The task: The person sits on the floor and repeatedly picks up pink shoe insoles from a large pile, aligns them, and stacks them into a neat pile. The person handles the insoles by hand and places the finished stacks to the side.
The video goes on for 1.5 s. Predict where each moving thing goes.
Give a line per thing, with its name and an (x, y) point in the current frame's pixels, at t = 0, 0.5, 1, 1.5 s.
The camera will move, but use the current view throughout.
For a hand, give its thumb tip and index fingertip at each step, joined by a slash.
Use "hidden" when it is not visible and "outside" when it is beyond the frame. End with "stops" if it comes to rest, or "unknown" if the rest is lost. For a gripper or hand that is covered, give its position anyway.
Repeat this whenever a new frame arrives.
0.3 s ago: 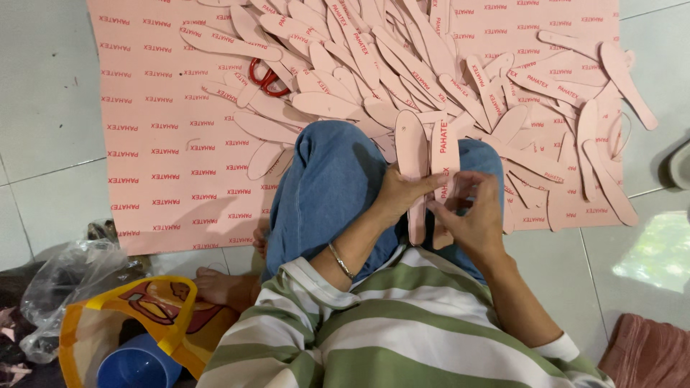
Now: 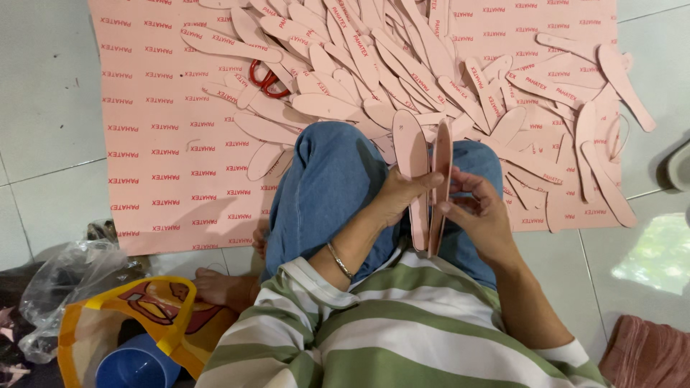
pink insole: (441, 185) (470, 181) (490, 186) (490, 193)
left hand: (440, 179)/(443, 167) (428, 161)/(437, 159) stops
right hand: (443, 206)/(453, 179) (473, 198)/(469, 171) (494, 200)/(471, 174) (496, 185)/(469, 163)

